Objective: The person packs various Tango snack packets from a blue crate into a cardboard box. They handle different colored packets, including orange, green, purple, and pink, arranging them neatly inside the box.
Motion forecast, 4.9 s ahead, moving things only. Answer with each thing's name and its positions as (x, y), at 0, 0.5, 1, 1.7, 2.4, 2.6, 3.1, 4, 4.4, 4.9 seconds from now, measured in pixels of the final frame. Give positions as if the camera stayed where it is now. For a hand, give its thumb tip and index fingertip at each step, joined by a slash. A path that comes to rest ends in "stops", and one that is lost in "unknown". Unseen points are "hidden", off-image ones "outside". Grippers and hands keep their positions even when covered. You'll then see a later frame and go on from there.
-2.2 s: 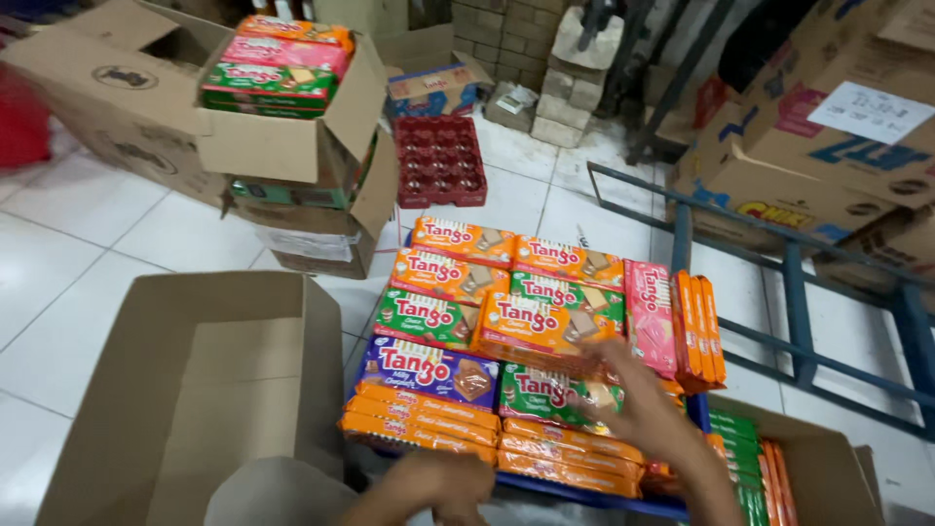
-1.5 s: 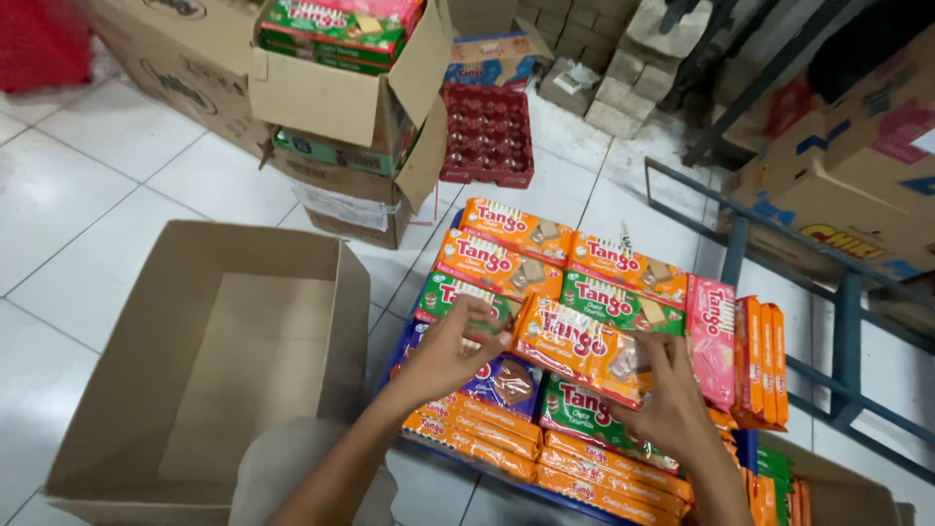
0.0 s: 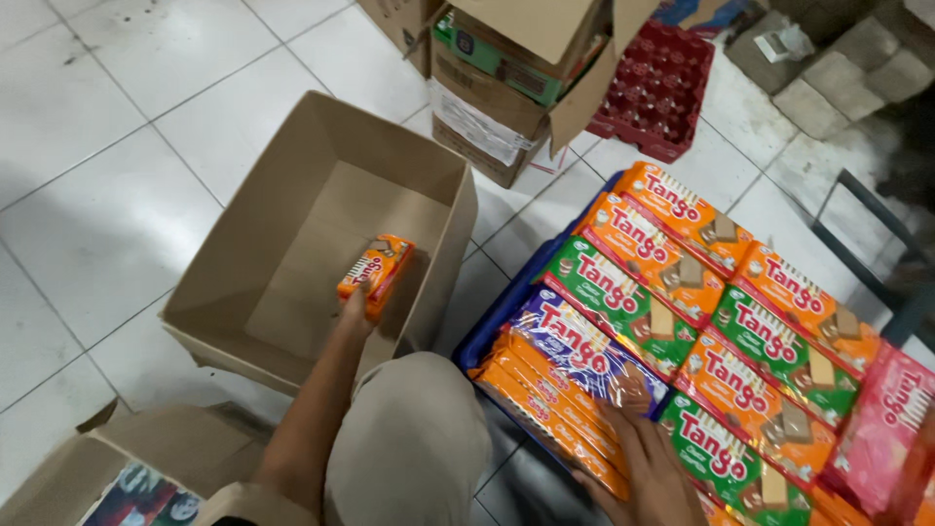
orange Tango wafer bundle: (375, 273) (388, 289) (398, 296) stops
orange Tango wafer bundle: (552, 409) (599, 414) (660, 421) (326, 258) (327, 277) (348, 281) (363, 292) stops
orange Tango wafer bundle: (669, 501) (669, 501) (669, 501) (669, 501) (669, 501) (669, 501) (688, 500) (472, 220) (325, 259) (320, 279)
left hand: (370, 280)/(365, 278) (376, 281)/(378, 293) (639, 388)/(626, 291) (313, 264)/(314, 275) (332, 300)/(333, 292) (345, 252)/(340, 255) (648, 468)/(634, 411) (445, 249)/(448, 229) (327, 269)/(326, 270) (329, 299)/(329, 294)
right hand: (576, 474)/(604, 404) (637, 469)/(652, 412) (711, 465)/(695, 413) (731, 437)/(718, 405) (664, 523)/(690, 459) outside/(690, 473) outside/(780, 506) (648, 454)/(681, 394) (598, 439)/(624, 387) (597, 425)/(650, 375)

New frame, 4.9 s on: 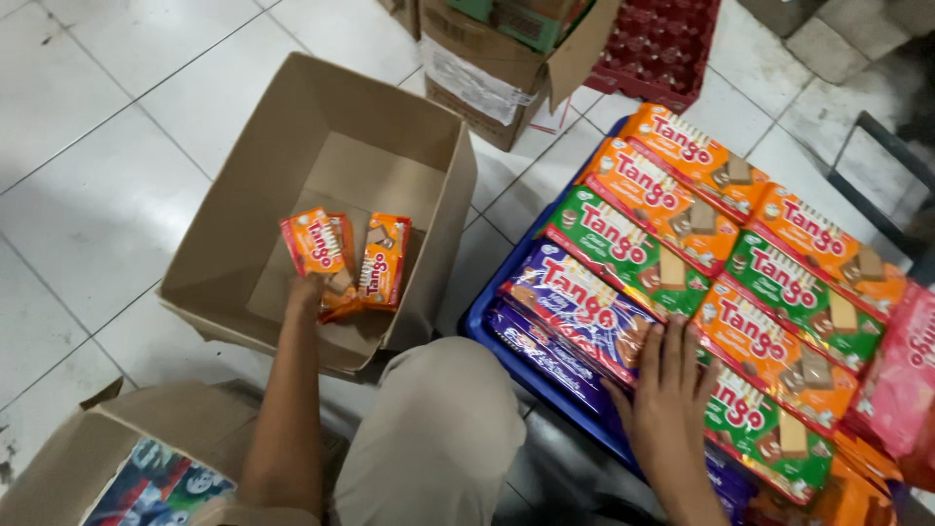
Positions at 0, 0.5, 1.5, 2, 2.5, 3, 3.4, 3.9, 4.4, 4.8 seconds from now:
purple Tango wafer bundle: (581, 307) (588, 321) (452, 186) (370, 235) (379, 244) (412, 276) stops
green Tango wafer bundle: (760, 428) (760, 428) (760, 428) (731, 402) (725, 409) (714, 410) (734, 405) (754, 359) (518, 186) (368, 222)
left hand: (329, 275)/(328, 271) (468, 232)/(466, 219) (381, 181)/(365, 190) (360, 248)/(372, 248) (383, 276)/(386, 282) (403, 223)/(390, 230) (746, 415)/(683, 271) (695, 333)/(676, 287) (444, 212)/(442, 206) (354, 252)/(346, 260)
right hand: (604, 382)/(657, 328) (617, 400)/(658, 341) (714, 451)/(799, 359) (695, 452)/(763, 382) (698, 450)/(769, 396) (692, 457)/(751, 393) (704, 455)/(785, 384) (778, 432)/(913, 391) (809, 387)/(888, 354) (723, 378)/(770, 335)

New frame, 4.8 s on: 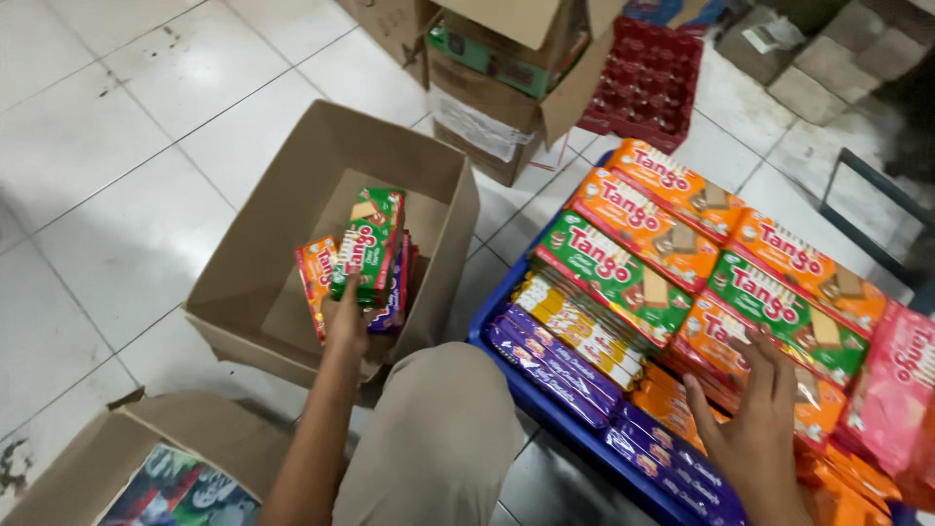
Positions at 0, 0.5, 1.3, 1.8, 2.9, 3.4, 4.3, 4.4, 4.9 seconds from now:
orange Tango wafer bundle: (317, 285) (317, 285) (343, 292) (351, 324) (351, 324) hidden hidden hidden hidden
green Tango wafer bundle: (370, 245) (380, 268) (388, 273) stops
green Tango wafer bundle: (614, 276) (614, 276) (611, 283) (627, 285) (326, 241) (318, 283) (376, 315) stops
orange Tango wafer bundle: (752, 365) (752, 365) (752, 365) (752, 365) (752, 365) (727, 367) (703, 362) (679, 368) (577, 310)
left hand: (355, 272)/(348, 281) (368, 299)/(367, 303) (371, 276)/(345, 273) (486, 277)/(474, 246) (311, 229)/(309, 226) (318, 272)/(315, 266) (395, 273)/(401, 243) (533, 322)/(516, 261) (487, 304)/(474, 251)
right hand: (691, 382)/(731, 341) (630, 362)/(667, 306) (624, 353)/(660, 311) (631, 340)/(673, 301) (702, 384)/(764, 351) (698, 437)/(751, 353) (700, 429)/(753, 354) (685, 435)/(748, 360) (718, 442)/(827, 396)

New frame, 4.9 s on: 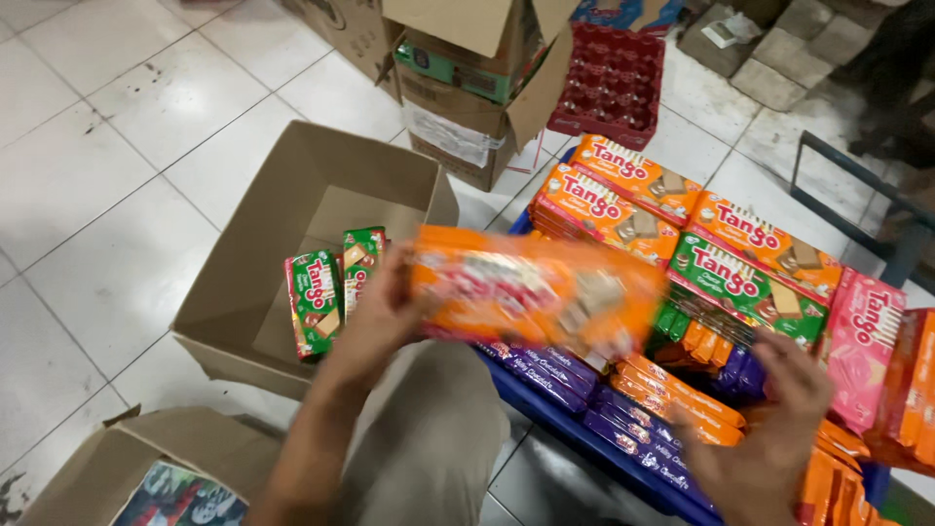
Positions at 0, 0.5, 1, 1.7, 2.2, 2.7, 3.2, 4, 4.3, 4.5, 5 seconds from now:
orange Tango wafer bundle: (533, 292) (292, 292) (305, 300) (310, 291) stops
orange Tango wafer bundle: (910, 387) (910, 387) (910, 387) outside outside (674, 350) (481, 207) (336, 174) (350, 189) (356, 191) (357, 197)
left hand: (444, 292)/(433, 245) (280, 316)/(286, 310) (295, 334)/(297, 327) (245, 256)/(244, 250) (531, 252)/(531, 229) (627, 361)/(618, 305) (453, 261)/(449, 185) (333, 188)/(349, 164) (348, 195)/(364, 185) (357, 195)/(366, 187) (343, 202)/(356, 189)
right hand: (669, 403)/(758, 348) (767, 341)/(829, 317) (796, 372)/(904, 325) (924, 400)/outside outside (690, 413)/(679, 336) (530, 427)/(540, 362) unknown

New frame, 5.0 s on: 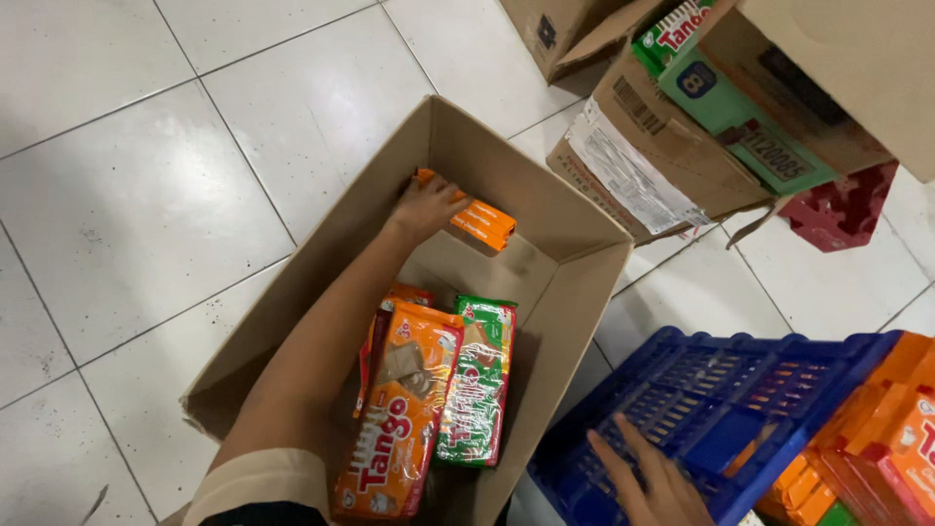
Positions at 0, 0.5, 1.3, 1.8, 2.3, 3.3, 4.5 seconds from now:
orange Tango wafer bundle: (400, 411) (400, 411) (400, 411) (429, 367) (519, 277) (503, 294) (500, 279)
orange Tango wafer bundle: (465, 210) (467, 198) (549, 252) stops
open plain cardboard box: (416, 319) (416, 319) (448, 334) (451, 342) (454, 340) (461, 332) (461, 332)
left hand: (444, 212)/(468, 199) (444, 204)/(467, 188) (531, 361)/(510, 278) (475, 394)/(490, 287) (516, 303)/(588, 260) (527, 307)/(552, 291) (496, 290)/(535, 293)
right hand: (586, 507)/(597, 432) (556, 462)/(536, 416) (548, 502)/(539, 490) (551, 502)/(550, 476) (542, 507)/(549, 477) (538, 502)/(550, 470) (533, 493)/(549, 458)

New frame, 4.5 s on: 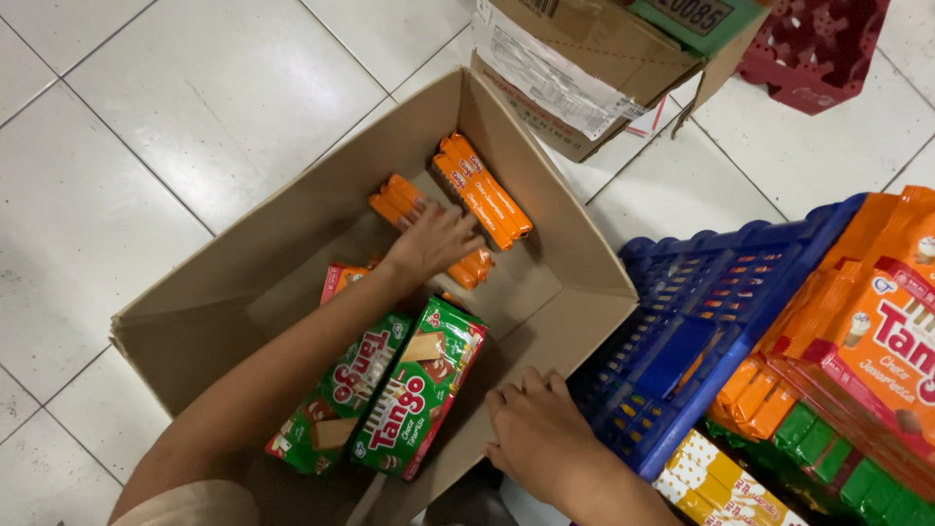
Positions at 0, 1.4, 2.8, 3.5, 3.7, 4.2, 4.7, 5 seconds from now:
green Tango wafer bundle: (419, 387) (419, 387) (419, 387) (419, 387) (419, 387) (419, 387) (419, 387) (449, 378)
green Tango wafer bundle: (340, 394) (340, 394) (431, 225) (471, 191) (488, 185) stops
orange Tango wafer bundle: (431, 232) (453, 222) stops
left hand: (431, 245)/(473, 238) (456, 229)/(415, 181) (421, 213)/(417, 207) (438, 168)/(473, 179) (492, 167)/(451, 176) (471, 169)/(449, 182) (484, 231)/(431, 182) (475, 389)/(442, 278)

